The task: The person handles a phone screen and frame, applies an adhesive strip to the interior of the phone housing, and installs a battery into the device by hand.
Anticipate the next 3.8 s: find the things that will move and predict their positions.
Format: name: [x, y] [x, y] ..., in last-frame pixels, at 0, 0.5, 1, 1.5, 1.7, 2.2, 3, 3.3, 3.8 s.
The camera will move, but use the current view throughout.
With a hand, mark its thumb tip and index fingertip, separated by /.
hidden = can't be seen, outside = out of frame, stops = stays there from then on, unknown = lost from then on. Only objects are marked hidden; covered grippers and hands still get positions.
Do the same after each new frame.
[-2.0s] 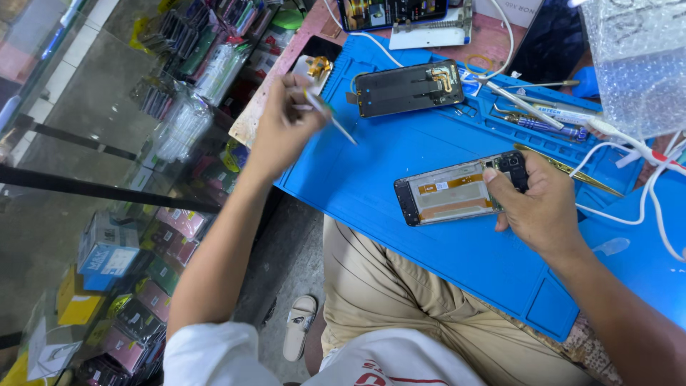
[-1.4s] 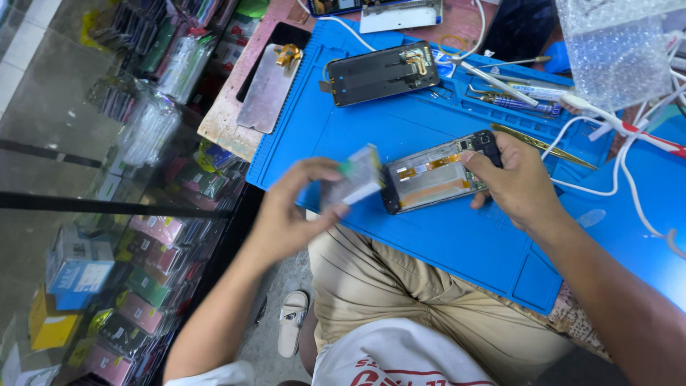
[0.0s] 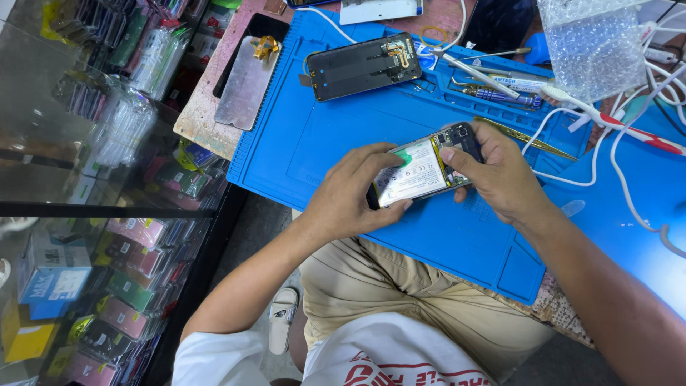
opened black smartphone: [424, 166] [421, 157] [417, 155] [423, 153] [446, 130] [448, 136] stops
silver phone battery with green sticker: [411, 173] [408, 167] [400, 166] [406, 167] [432, 153] [442, 155] [444, 160] stops
left hand: [406, 206]/[399, 159] [405, 198]/[392, 153] [396, 199]/[403, 160] [401, 180]/[394, 130] [426, 165]/[420, 130] [433, 134]/[435, 118] [456, 130]/[445, 115] [454, 122]/[445, 114] [449, 123]/[445, 116]
right hand: [446, 152]/[445, 135] [437, 174]/[455, 116] [433, 185]/[448, 110] [451, 160]/[465, 98] [470, 139]/[458, 127] [461, 141]/[454, 133] [462, 142]/[468, 145] [459, 142]/[472, 151] [455, 146]/[470, 148]

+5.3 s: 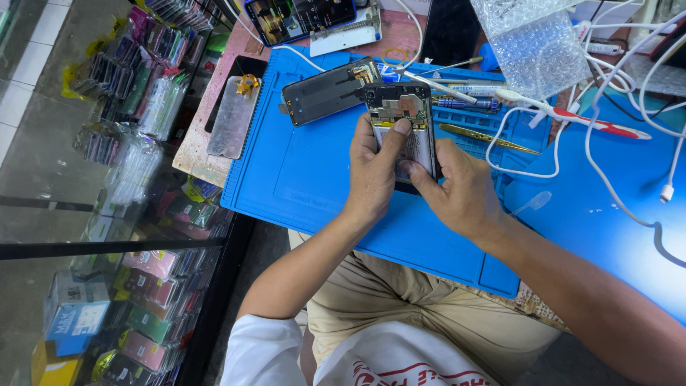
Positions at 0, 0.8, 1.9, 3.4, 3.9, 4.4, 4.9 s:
opened black smartphone: [404, 134] [411, 139] [410, 137] [411, 145] [409, 147] [414, 148] [415, 146]
silver phone battery with green sticker: [411, 153] [411, 161] [410, 158] [413, 166] [411, 168] [422, 175] hidden
left hand: [401, 124]/[400, 114] [411, 133]/[406, 122] [404, 138]/[402, 126] [411, 138]/[411, 124] [410, 140]/[411, 127] [420, 151]/[406, 146] [414, 154]/[408, 146]
right hand: [408, 167]/[425, 156] [422, 151]/[434, 127] [430, 143]/[428, 123] [426, 145]/[426, 131] [427, 143]/[426, 133] [433, 140]/[439, 132] [434, 142]/[444, 131]

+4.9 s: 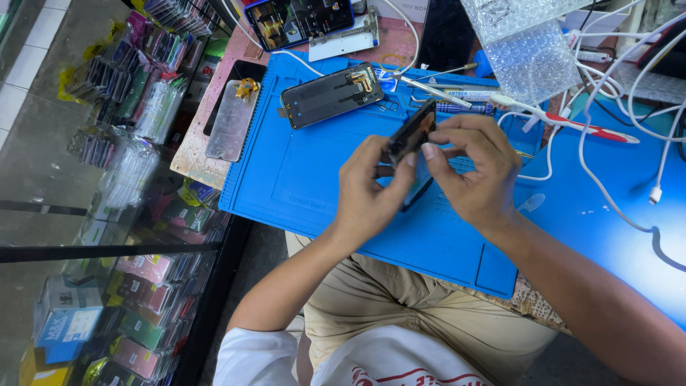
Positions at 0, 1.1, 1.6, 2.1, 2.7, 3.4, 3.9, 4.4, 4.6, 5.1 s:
opened black smartphone: [412, 148] [410, 152] [410, 152] [410, 155] [410, 155] [415, 168] [436, 157] [347, 188] [302, 167] [334, 170]
silver phone battery with green sticker: hidden [413, 173] [412, 173] [412, 175] [413, 178] [421, 178] [439, 172] [349, 200] [309, 177] [336, 178]
white charging cable: [538, 179] [538, 179] [538, 179] [538, 179] [538, 179] [538, 179] [538, 179] [538, 179] [538, 179] [520, 170]
left hand: [411, 156]/[404, 149] [413, 139]/[405, 125] [414, 139]/[406, 122] [413, 148]/[409, 128] [415, 146]/[410, 127] [429, 147]/[407, 117] [408, 148]/[432, 137] [319, 182]/[379, 176] [287, 185]/[324, 156] [327, 189]/[342, 172]
right hand: [430, 144]/[439, 133] [427, 142]/[430, 134] [426, 143]/[429, 133] [427, 148]/[433, 144] [425, 149]/[428, 140] [382, 152]/[378, 136] unknown

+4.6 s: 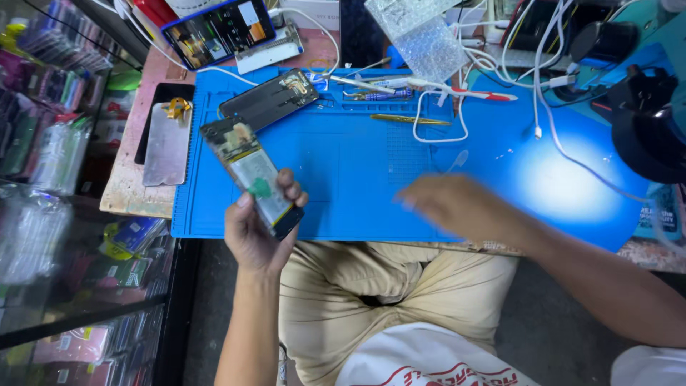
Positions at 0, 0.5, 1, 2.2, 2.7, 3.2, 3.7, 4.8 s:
opened black smartphone: [252, 178] [280, 178] [265, 158] [289, 153] [290, 152] [355, 110] [360, 122] [301, 143]
silver phone battery with green sticker: [260, 187] [286, 187] [272, 165] [292, 157] hidden hidden hidden hidden
white charging cable: [448, 140] [440, 152] [455, 148] [417, 127] [440, 120] [432, 115] [433, 110] [425, 110]
left hand: [241, 196]/[271, 165] [280, 197]/[290, 182] [262, 173]/[284, 159] [290, 153]/[293, 136] [307, 153]/[307, 156] [413, 177]/[372, 168] [487, 233]/[500, 223] [316, 153]/[316, 140]
right hand: [415, 203]/[403, 198] [449, 105]/[460, 101] [473, 99]/[481, 92] [355, 185]/[354, 173] [363, 179]/[359, 145] [373, 139]/[366, 120] [378, 143]/[366, 120] [365, 162]/[366, 146]

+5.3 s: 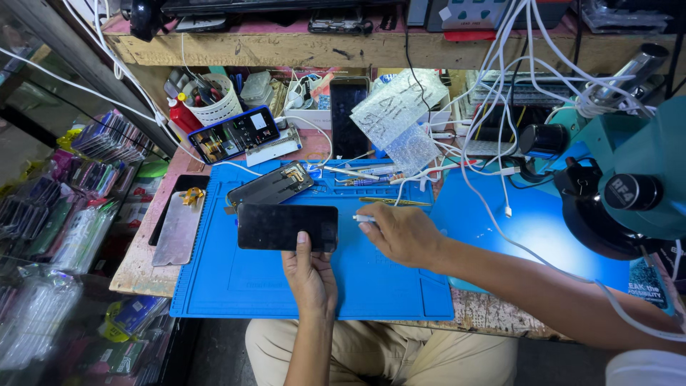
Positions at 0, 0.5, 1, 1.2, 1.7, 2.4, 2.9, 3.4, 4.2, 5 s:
opened black smartphone: [287, 227] [294, 217] [308, 219] [308, 225] [305, 232] [347, 229] [322, 242] [343, 244] stops
white charging cable: [400, 193] [401, 190] [400, 234] [393, 249] [364, 312] [385, 278] [385, 278] [385, 278] [444, 221] [408, 278]
long greyish-white cable: [531, 252] [531, 252] [531, 252] [531, 252] [531, 252] [531, 252] [573, 283] [560, 312] [565, 298] [600, 326]
red and white toothbrush: [439, 168] [439, 168] [439, 168] [439, 168] [455, 235] stops
bubble wrap pouch with handwriting: [399, 118] [399, 118] [399, 118] [401, 142] [389, 167] [400, 176] stops
left hand: [301, 235]/[299, 222] [301, 231]/[302, 219] [318, 229]/[314, 220] [321, 233]/[313, 220] [322, 237]/[313, 223] [354, 240]/[352, 222] [319, 253]/[316, 249] [362, 239]/[343, 211] [470, 164]/[468, 164] [329, 358]/outside
right hand: [359, 229]/[361, 211] [360, 227]/[362, 213] [334, 326]/[327, 312] [322, 355]/[306, 346] [368, 295]/[361, 281] [469, 201]/[476, 190] [498, 175]/[492, 180] [499, 188]/[497, 190] [449, 188]/[457, 185] [469, 186]/[458, 159]

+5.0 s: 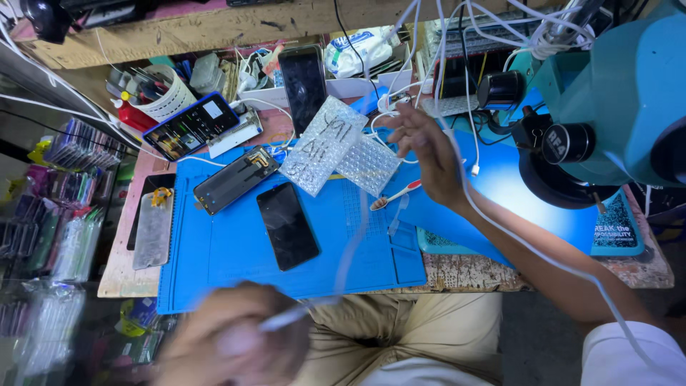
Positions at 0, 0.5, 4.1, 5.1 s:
white charging cable: [354, 241] [418, 215] [399, 22] [332, 139]
long greyish-white cable: [536, 252] [574, 267] [512, 93] hidden
left hand: [246, 336]/[248, 367] [411, 305]/[412, 312] [435, 22]/outside [415, 112]/[400, 66]
right hand: [410, 136]/[397, 110] [484, 42]/[475, 33] outside [362, 146]/[373, 126]

